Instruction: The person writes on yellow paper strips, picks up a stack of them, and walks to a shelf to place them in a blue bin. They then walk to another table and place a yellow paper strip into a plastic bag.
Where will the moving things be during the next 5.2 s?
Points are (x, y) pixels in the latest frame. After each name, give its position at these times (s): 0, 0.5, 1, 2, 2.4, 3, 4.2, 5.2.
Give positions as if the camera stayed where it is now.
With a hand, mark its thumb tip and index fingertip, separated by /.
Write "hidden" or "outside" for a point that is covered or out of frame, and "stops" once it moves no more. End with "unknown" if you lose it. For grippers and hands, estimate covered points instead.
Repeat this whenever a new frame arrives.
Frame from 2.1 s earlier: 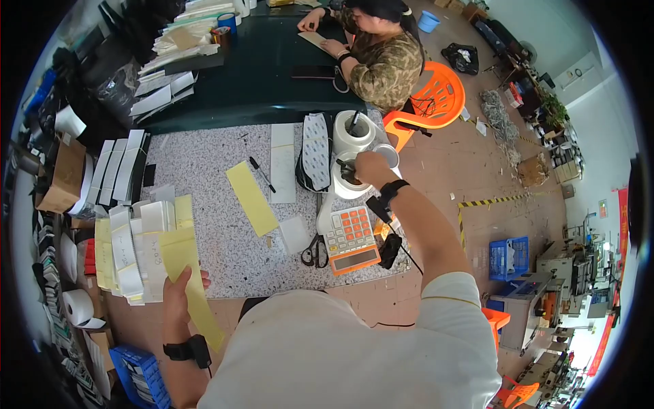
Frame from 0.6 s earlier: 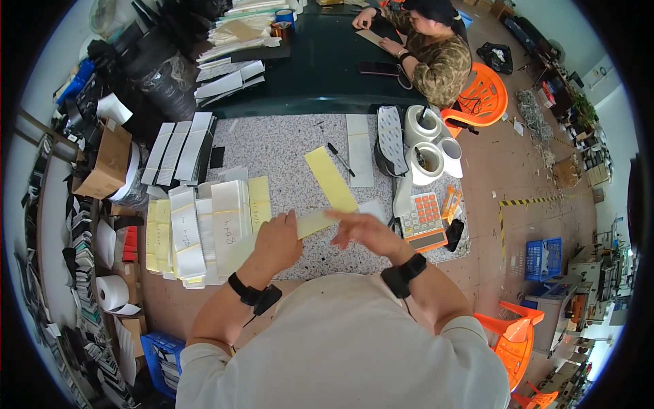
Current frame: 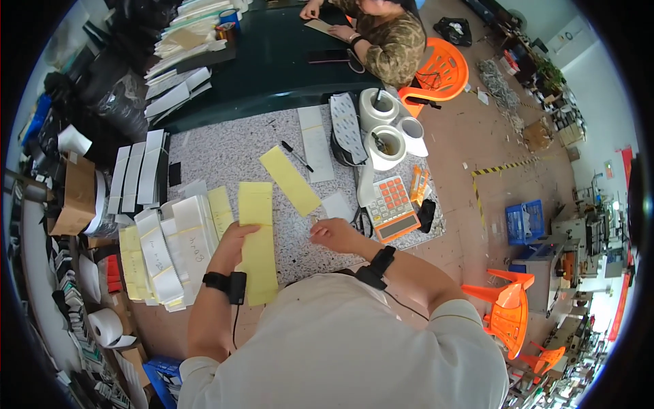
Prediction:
banded stack of yellow paper strips: (257, 243) (287, 269) (306, 240) (292, 244) stops
black marker pen: (297, 156) (300, 157) (325, 230) (304, 246) (304, 245) (305, 245) (309, 244) (313, 245)
black marker cap: (286, 146) (287, 150) (305, 224) (273, 255) stops
left hand: (257, 227)/(265, 224) (289, 271)/(288, 262) (303, 244)/(297, 229) (283, 267)/(273, 253) (281, 267)/(272, 256) stops
right hand: (313, 238)/(314, 232) (311, 169)/(316, 162) (345, 239)/(347, 238) (293, 246)/(296, 242) (294, 244)/(297, 241) (294, 244)/(298, 241) (298, 243)/(302, 242) (303, 244)/(306, 241)

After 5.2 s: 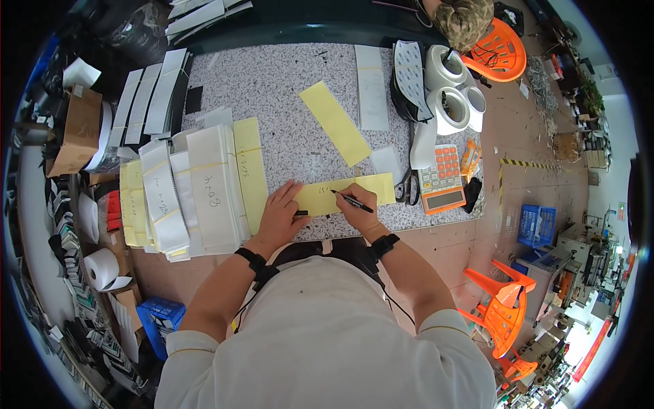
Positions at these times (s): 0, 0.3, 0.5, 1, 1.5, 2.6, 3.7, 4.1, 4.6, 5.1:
single yellow paper strip: (335, 124) (335, 124) (335, 124) (335, 124) (309, 138) (314, 142) stops
black marker pen: (354, 201) (356, 199) (357, 200) (365, 192) (348, 168) (334, 148) (336, 149) (338, 148) stops
black marker cap: (301, 213) (301, 212) (301, 212) (301, 213) (303, 214) (306, 177) (304, 182) stops
left hand: (307, 219)/(299, 209) (307, 219)/(299, 209) (307, 219)/(299, 209) (307, 219)/(298, 210) (308, 220)/(296, 212) (302, 191)/(296, 176) (303, 197)/(295, 180) stops
right hand: (337, 197)/(341, 195) (339, 194)/(344, 193) (340, 195)/(345, 193) (346, 184)/(351, 177) (342, 164)/(336, 148) (315, 146)/(320, 144) (318, 145)/(322, 145) (320, 145)/(324, 145) stops

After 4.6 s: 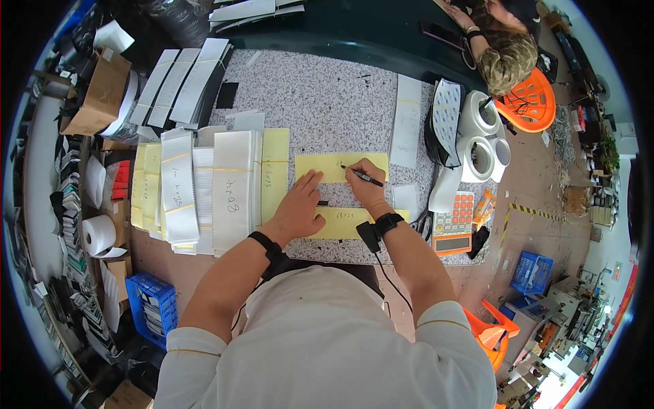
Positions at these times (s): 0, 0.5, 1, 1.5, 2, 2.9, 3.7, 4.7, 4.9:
black marker pen: (363, 176) (366, 174) (365, 176) (367, 177) (371, 177) (372, 176) (384, 218) (361, 230) (357, 231)
black marker cap: (323, 202) (321, 202) (321, 203) (321, 203) (321, 204) (320, 204) (320, 189) (329, 226) (328, 236)
right hand: (346, 169)/(350, 169) (350, 168)/(353, 169) (349, 170)/(353, 170) (353, 168)/(357, 170) (356, 167)/(360, 169) (358, 169)/(362, 170) (365, 210)/(370, 209) (340, 230)/(342, 225) (341, 233)/(338, 231)

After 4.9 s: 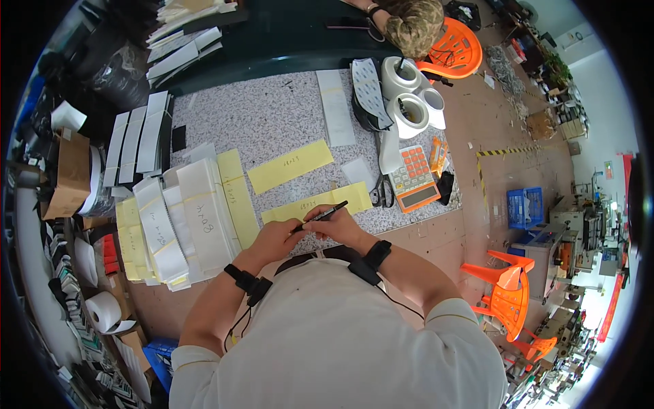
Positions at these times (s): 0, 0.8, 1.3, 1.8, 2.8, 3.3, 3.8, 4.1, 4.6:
black marker pen: (323, 215) (325, 233) (347, 190) (359, 166) (351, 159) (340, 246) (372, 221) (354, 221) (347, 223)
black marker cap: (298, 228) (304, 241) (328, 196) (349, 151) (344, 149) (327, 251) (308, 254) (306, 227) (303, 226)
left hand: (303, 234)/(301, 228) (303, 249)/(303, 243) (295, 234)/(287, 212) (288, 233)/(280, 209) (275, 236)/(259, 223) (322, 253)/(318, 241) (313, 262)/(307, 259) (315, 238)/(301, 227) (311, 234)/(297, 226)
right hand: (308, 220)/(306, 220) (318, 227)/(302, 231) (342, 182)/(333, 197) (351, 204)/(354, 193) (336, 184)/(337, 177) (344, 246)/(335, 239) (356, 223)/(354, 226) (335, 224)/(336, 220) (331, 225)/(332, 221)

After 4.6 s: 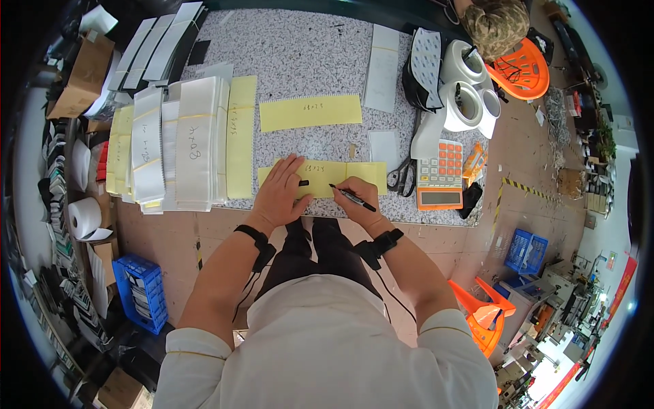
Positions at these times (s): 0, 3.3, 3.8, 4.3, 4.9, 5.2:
black marker pen: (354, 197) (359, 199) (356, 201) (367, 192) (362, 146) (362, 134)
right hand: (335, 193)/(338, 189) (340, 193)/(343, 191) (337, 196)/(341, 191) (344, 186)/(348, 183) (336, 144)/(340, 140) (339, 133)/(343, 129)

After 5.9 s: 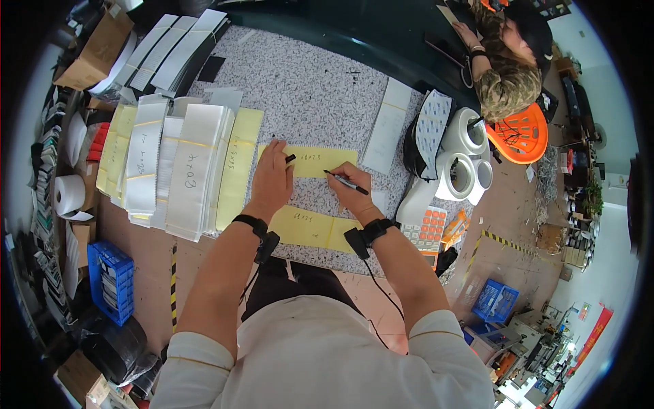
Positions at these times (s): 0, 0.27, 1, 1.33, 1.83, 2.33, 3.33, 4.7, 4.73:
black marker pen: (347, 183) (348, 182) (351, 184) (351, 183) (353, 187) (353, 185) (330, 166) (308, 142) (308, 142)
right hand: (328, 177)/(332, 174) (329, 177)/(332, 174) (332, 178)/(335, 175) (333, 178)/(336, 176) (334, 181)/(339, 178) (334, 180)/(339, 176) (310, 165)/(311, 162) (329, 232)/(339, 210) (330, 234)/(338, 213)

